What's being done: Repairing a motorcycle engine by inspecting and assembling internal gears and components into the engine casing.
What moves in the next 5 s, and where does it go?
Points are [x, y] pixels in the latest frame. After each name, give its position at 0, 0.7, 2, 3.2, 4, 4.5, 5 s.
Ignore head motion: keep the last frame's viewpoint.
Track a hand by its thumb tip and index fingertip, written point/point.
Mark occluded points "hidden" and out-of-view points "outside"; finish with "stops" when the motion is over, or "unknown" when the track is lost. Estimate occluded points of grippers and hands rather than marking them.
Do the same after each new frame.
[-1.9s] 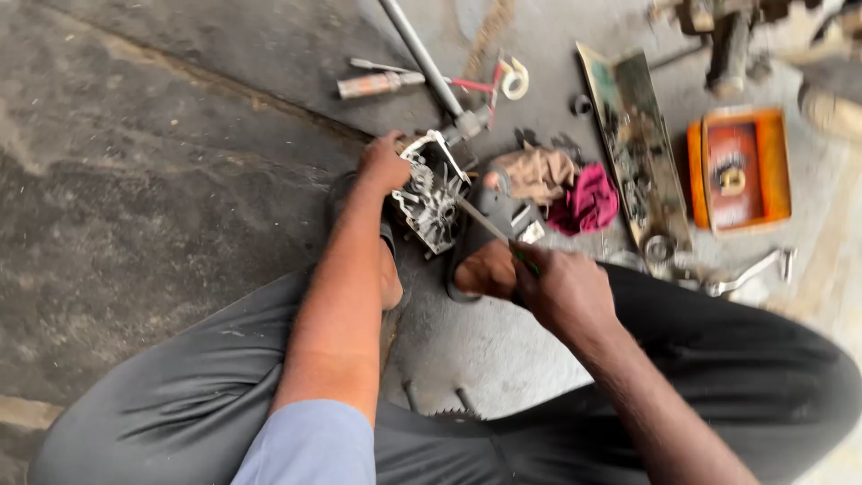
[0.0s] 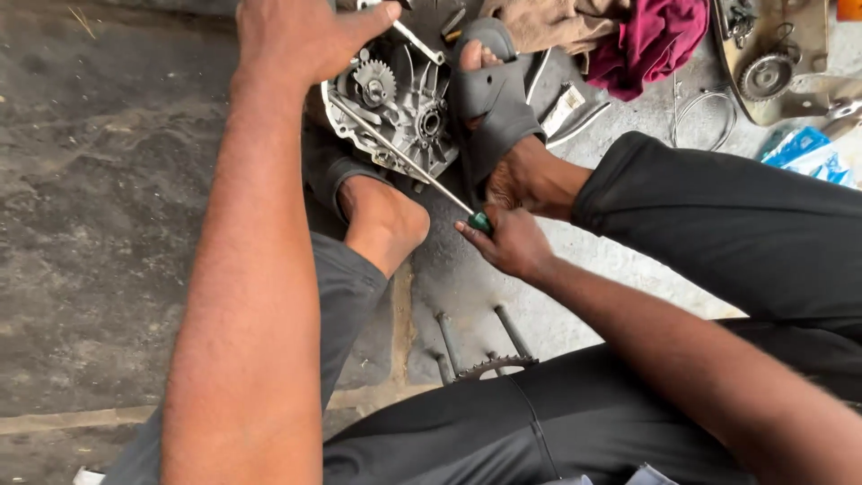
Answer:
aluminium engine casing: hidden [408, 100] [400, 67] [391, 87] [400, 94] [350, 72] [350, 72]
long green-handled screwdriver: [431, 181] [426, 188] [411, 185] [467, 127] [495, 80] [450, 76] [403, 52]
right hand: [464, 233]/[493, 232] [435, 241]/[459, 254] [398, 218]/[427, 256] [447, 141]/[493, 184] [482, 103]/[522, 139] outside/[523, 49] outside

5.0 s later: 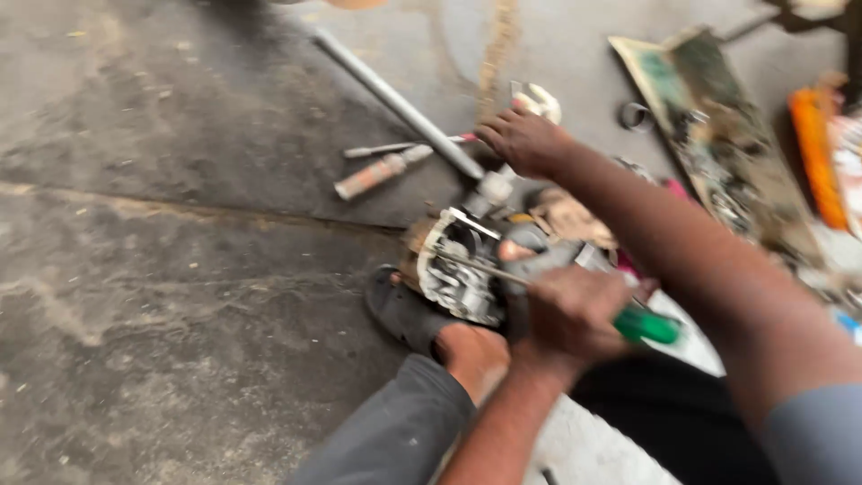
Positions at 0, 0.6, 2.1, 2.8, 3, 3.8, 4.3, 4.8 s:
long green-handled screwdriver: [539, 286] [548, 287] [563, 286] [552, 294] [558, 298] [573, 294] [501, 301] [343, 314]
red T-handle socket wrench: [431, 144] [615, 177] [494, 332] [484, 313] [489, 315] [499, 315] [507, 303] [530, 319]
left hand: [672, 303]/[609, 309] [651, 311]/[619, 304] [652, 295]/[640, 292] [657, 349]/[638, 333] [668, 366]/[641, 345] [696, 369]/[665, 351] outside [375, 216]/[326, 200]
right hand: [508, 150]/[488, 135] [654, 199]/[646, 193] [536, 386]/[538, 378] [530, 379]/[533, 370] [539, 387]/[534, 373] [548, 379]/[560, 387] [570, 363]/[575, 333] [551, 342]/[551, 339]

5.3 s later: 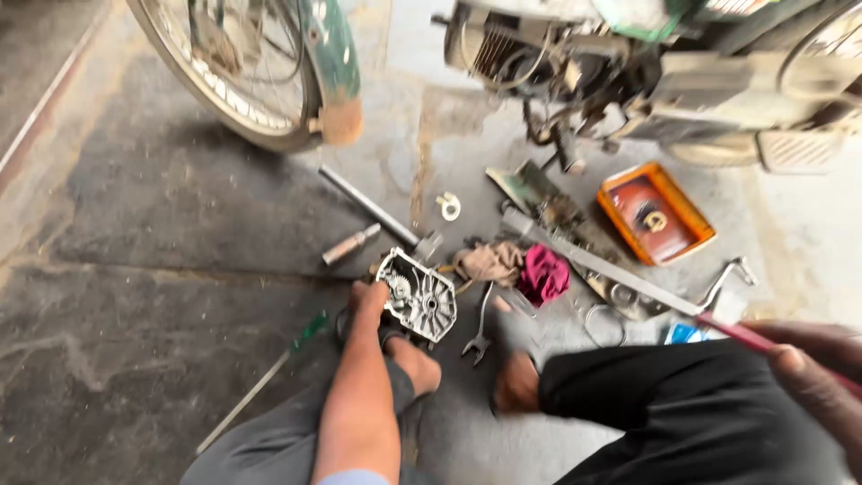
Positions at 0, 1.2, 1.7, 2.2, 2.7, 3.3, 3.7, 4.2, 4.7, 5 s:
aluminium engine casing: [416, 295] [441, 324] [408, 331] [382, 319] [326, 347] [395, 258] [495, 174] [538, 242] [495, 214] [455, 196]
red T-handle socket wrench: [673, 302] [581, 386] [558, 408] [510, 382] [634, 258] [445, 307] stops
left hand: [389, 282]/[374, 283] [394, 328]/[368, 276] [378, 338]/[350, 288] [361, 340]/[334, 291] [309, 365]/[274, 312] [319, 322]/[222, 186] [385, 166]/[371, 91] [512, 271]/[357, 117] [446, 233]/[346, 115] [412, 192]/[331, 104]
right hand: [773, 354]/[752, 335] [677, 464]/[660, 430] [584, 426]/[588, 398] [568, 404]/[573, 382] [656, 260]/[658, 258] [599, 178]/[502, 179] [612, 213]/[548, 200] [696, 232]/[614, 206] [616, 230]/[582, 227] [500, 307]/[492, 231]

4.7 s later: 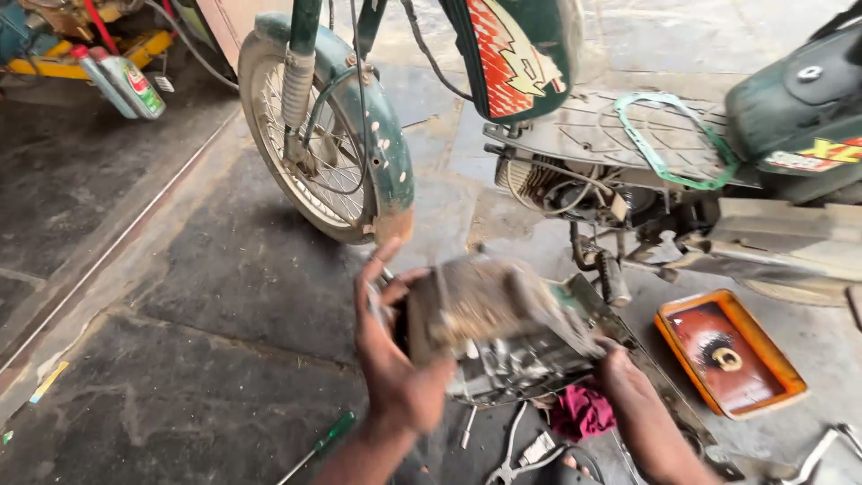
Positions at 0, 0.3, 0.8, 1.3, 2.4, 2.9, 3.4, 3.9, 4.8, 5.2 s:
aluminium engine casing: [498, 327] [467, 309] [427, 291] [391, 288] [411, 277] [399, 294] [417, 298] [419, 351] [422, 348] [436, 352]
beige rag: [516, 364] [516, 364] [516, 364] [516, 364] [436, 313] [441, 384] [475, 286] [605, 406] [547, 425] [546, 416]
left hand: [455, 339]/[390, 241] [433, 299]/[380, 229] [392, 279]/[340, 232] [356, 284]/[299, 241] [368, 279]/[305, 221] [359, 282]/[307, 238] [396, 287]/[342, 229] [387, 296]/[353, 253] [385, 297]/[359, 251] [394, 305]/[364, 263]
right hand: [622, 352]/[591, 345] [499, 412]/[495, 341] [611, 268]/[614, 284] [575, 395]/[591, 374] [389, 387]/[380, 339] [467, 434]/[472, 415] [467, 333]/[468, 282] [574, 396]/[575, 364] [572, 393]/[578, 390] [549, 401]/[547, 374]

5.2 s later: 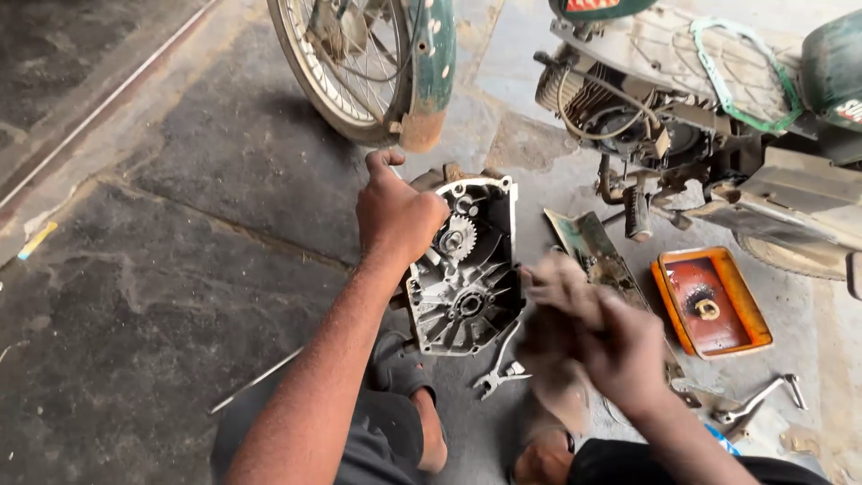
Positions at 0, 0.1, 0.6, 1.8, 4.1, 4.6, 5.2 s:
aluminium engine casing: [462, 263] [464, 270] [498, 271] [492, 281] [426, 329] stops
beige rag: [559, 337] [508, 304] [531, 291] [719, 293] hidden hidden [247, 372]
round steel gear: [642, 366] [642, 366] [642, 366] [642, 366] [642, 366] [612, 364] [609, 348]
left hand: [427, 208]/[398, 160] [433, 215]/[402, 167] [461, 238]/[436, 178] [439, 254]/[419, 207] unknown
right hand: [566, 323]/[568, 298] [542, 337]/[541, 299] [503, 327]/[502, 302] [792, 228]/[758, 234] [616, 377]/[633, 394] [610, 383]/[620, 394] [607, 373]/[616, 380]

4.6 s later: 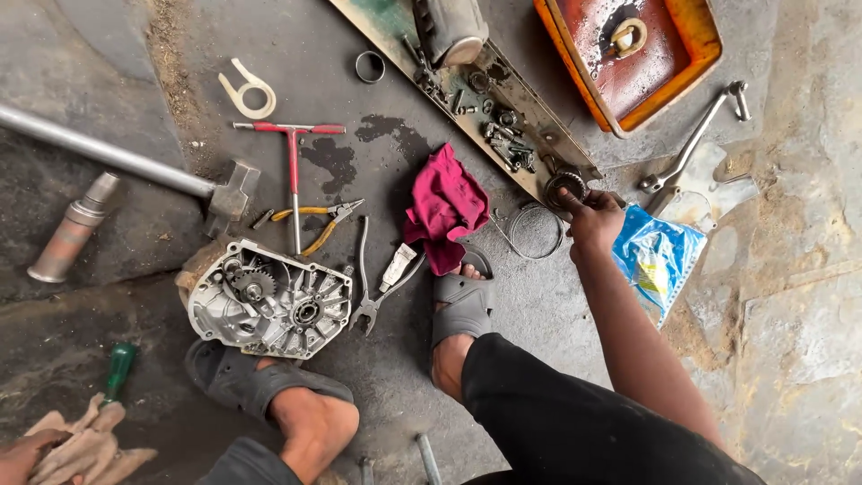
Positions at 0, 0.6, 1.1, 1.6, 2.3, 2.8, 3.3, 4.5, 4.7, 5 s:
beige rag: hidden [100, 427] [152, 407] stops
round steel gear: [566, 190] [559, 200] [466, 253] [432, 298] [455, 301] [448, 304] [452, 307] [444, 309] [413, 351] outside
right hand: [563, 191]/[577, 200] [559, 204]/[572, 207] [473, 266]/[479, 255] [544, 174]/[542, 162] [523, 173]/[512, 159] [519, 170]/[507, 167] [536, 166]/[509, 146] [518, 151]/[525, 158] [521, 144]/[524, 144] [530, 176]/[541, 177]

